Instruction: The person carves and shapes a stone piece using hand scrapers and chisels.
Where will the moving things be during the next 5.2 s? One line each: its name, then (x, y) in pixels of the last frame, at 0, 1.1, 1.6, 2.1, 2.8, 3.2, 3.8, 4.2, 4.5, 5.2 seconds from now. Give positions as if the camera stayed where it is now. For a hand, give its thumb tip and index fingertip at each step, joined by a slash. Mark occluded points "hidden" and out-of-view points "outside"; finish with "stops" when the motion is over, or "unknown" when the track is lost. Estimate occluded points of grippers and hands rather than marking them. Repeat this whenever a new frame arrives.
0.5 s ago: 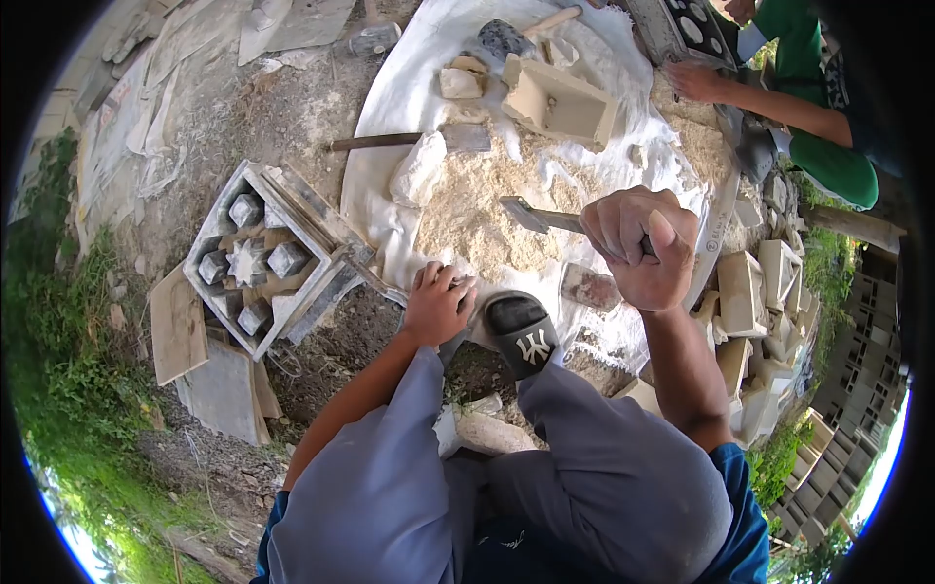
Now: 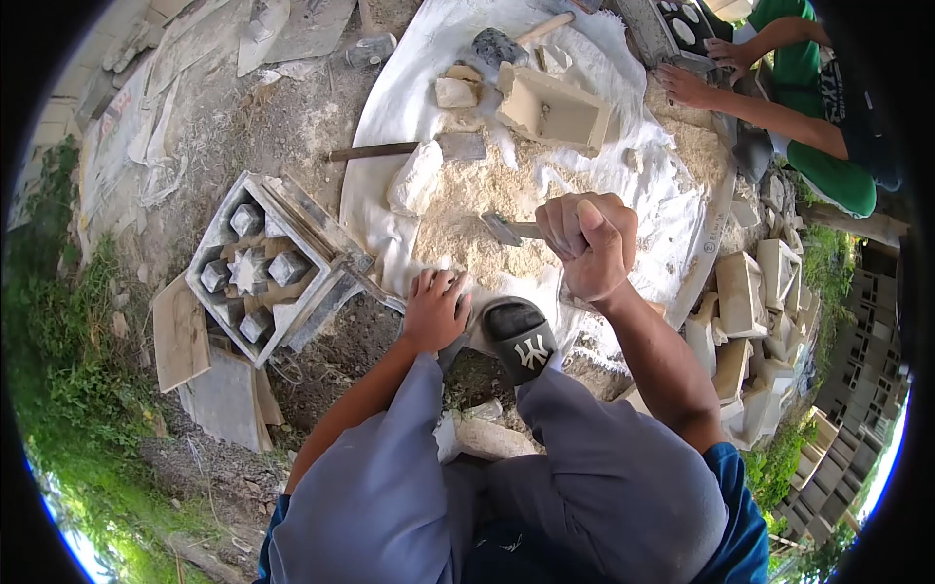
small metal hammer-like chipping tool: (523, 229) (535, 224) (540, 218) (536, 215) (526, 227) (529, 231) (529, 230) (531, 235) (538, 227) (545, 224)
right hand: (592, 201)/(585, 253) (560, 177)/(558, 225) (573, 160)/(567, 213) (563, 163)/(561, 213) (543, 190)/(547, 235) (544, 195)/(549, 239) (559, 196)/(559, 239) (566, 204)/(563, 249) (585, 190)/(570, 238) (582, 189)/(576, 240)

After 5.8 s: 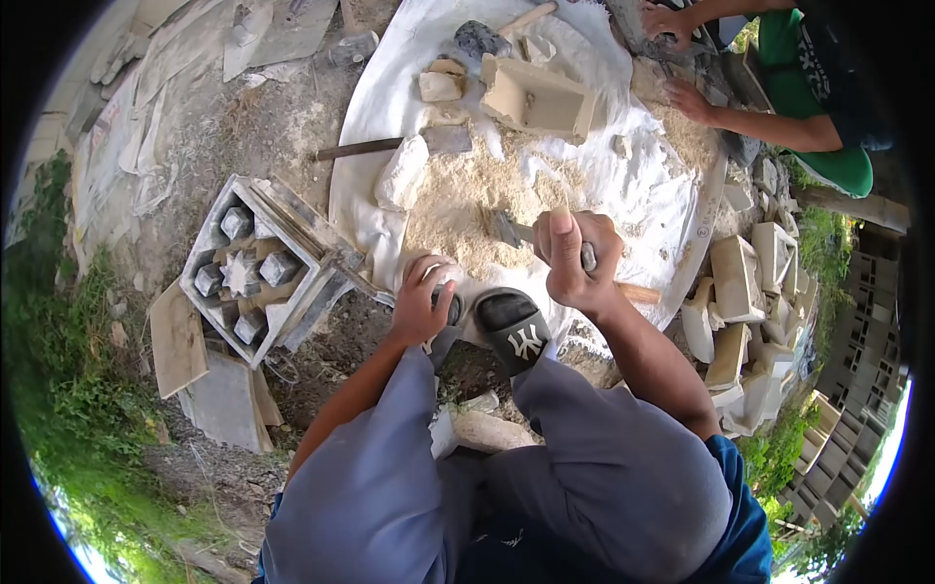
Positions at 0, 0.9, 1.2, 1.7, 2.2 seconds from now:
small metal hammer-like chipping tool: (523, 234) (514, 235) (498, 236) (449, 234) (414, 215)
left hand: (452, 284)/(453, 267) (452, 286)/(453, 267) (454, 283)/(451, 262) (445, 276)/(435, 244) (438, 278)/(425, 240)
right hand: (552, 206)/(556, 253) (549, 211)/(554, 257) (522, 214)/(531, 255) (455, 208)/(483, 250) (458, 148)/(467, 212)

